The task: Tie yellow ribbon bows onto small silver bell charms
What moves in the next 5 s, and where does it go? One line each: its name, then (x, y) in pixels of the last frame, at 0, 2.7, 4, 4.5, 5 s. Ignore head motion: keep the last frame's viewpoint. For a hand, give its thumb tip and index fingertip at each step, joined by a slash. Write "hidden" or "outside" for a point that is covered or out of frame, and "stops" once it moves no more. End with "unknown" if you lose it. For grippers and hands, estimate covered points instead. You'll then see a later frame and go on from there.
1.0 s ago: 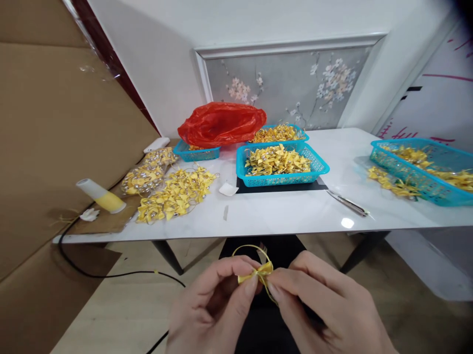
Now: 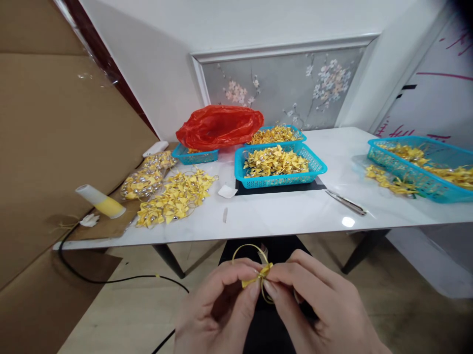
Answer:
yellow ribbon bow bell charm with gold cord: (259, 275) (277, 247) (258, 258) (259, 258) (261, 263)
left hand: (257, 282)/(260, 279) (278, 253)/(278, 265) (255, 258)/(255, 266) (259, 264)/(258, 271) (261, 260)/(260, 269)

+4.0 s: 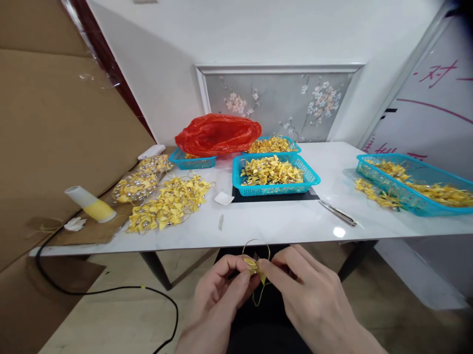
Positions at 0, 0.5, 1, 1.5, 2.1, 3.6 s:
yellow ribbon bow bell charm with gold cord: (256, 267) (256, 267) (259, 272) (251, 258) (256, 271) (278, 214)
left hand: (254, 267)/(253, 275) (257, 273)/(256, 280) (260, 269)/(258, 278) (259, 268)/(270, 275) (252, 267)/(252, 277) (232, 207)/(234, 202)
right hand: (274, 266)/(259, 263) (272, 267)/(259, 263) (272, 269)/(260, 270) (268, 271)/(253, 263) (310, 225)/(309, 231) (313, 202)/(312, 210)

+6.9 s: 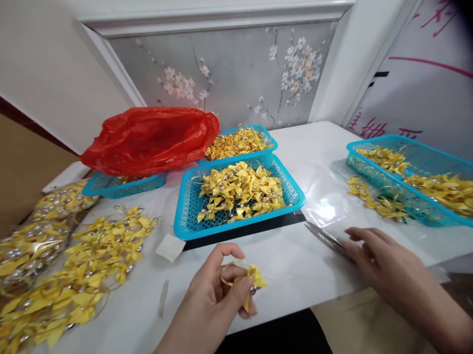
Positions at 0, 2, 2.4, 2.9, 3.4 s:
yellow ribbon bow bell charm with gold cord: (252, 281) (246, 292) stops
metal thread snips: (329, 240) (286, 307) (279, 297) stops
left hand: (254, 272)/(249, 265) (249, 291)/(233, 266) (255, 296)/(243, 268) (256, 300)/(242, 267) (257, 295)/(245, 267)
right hand: (338, 242)/(340, 235) (286, 307)/(280, 286) (279, 304)/(274, 285) (277, 302)/(273, 283) (277, 296)/(272, 287)

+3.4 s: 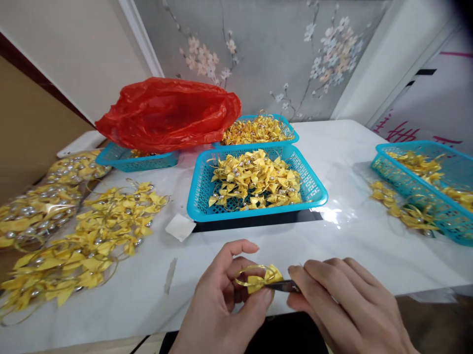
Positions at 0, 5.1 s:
metal thread snips: (289, 287) (300, 236)
left hand: (274, 283)/(260, 253) (183, 230)/(180, 229)
right hand: (298, 287)/(290, 277) (346, 262)/(324, 245)

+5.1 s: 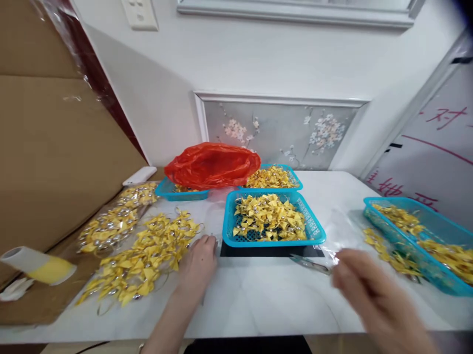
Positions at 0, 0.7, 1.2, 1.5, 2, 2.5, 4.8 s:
left hand: (218, 248)/(215, 248) (229, 273)/(233, 263) (250, 284)/(250, 302) (246, 274)/(242, 297) (265, 298)/(269, 322) (266, 306)/(267, 318) (243, 273)/(238, 271)
right hand: (339, 274)/(326, 265) (274, 287)/(273, 300) (273, 281)/(269, 294) (258, 291)/(247, 293) (272, 290)/(266, 304) (272, 287)/(266, 300) (300, 218)/(303, 224)

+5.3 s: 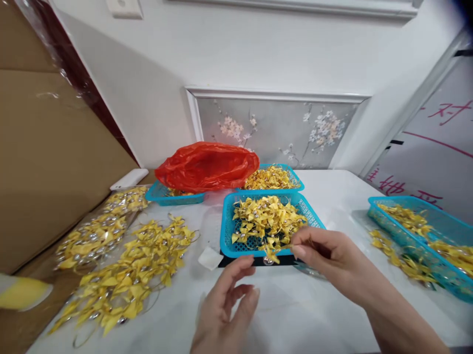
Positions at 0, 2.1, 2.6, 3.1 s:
yellow ribbon bow bell charm with gold loop: (271, 253) (271, 311) stops
right hand: (291, 245)/(294, 257) (283, 308)/(276, 319) (281, 307)/(283, 330) (279, 305)/(285, 331)

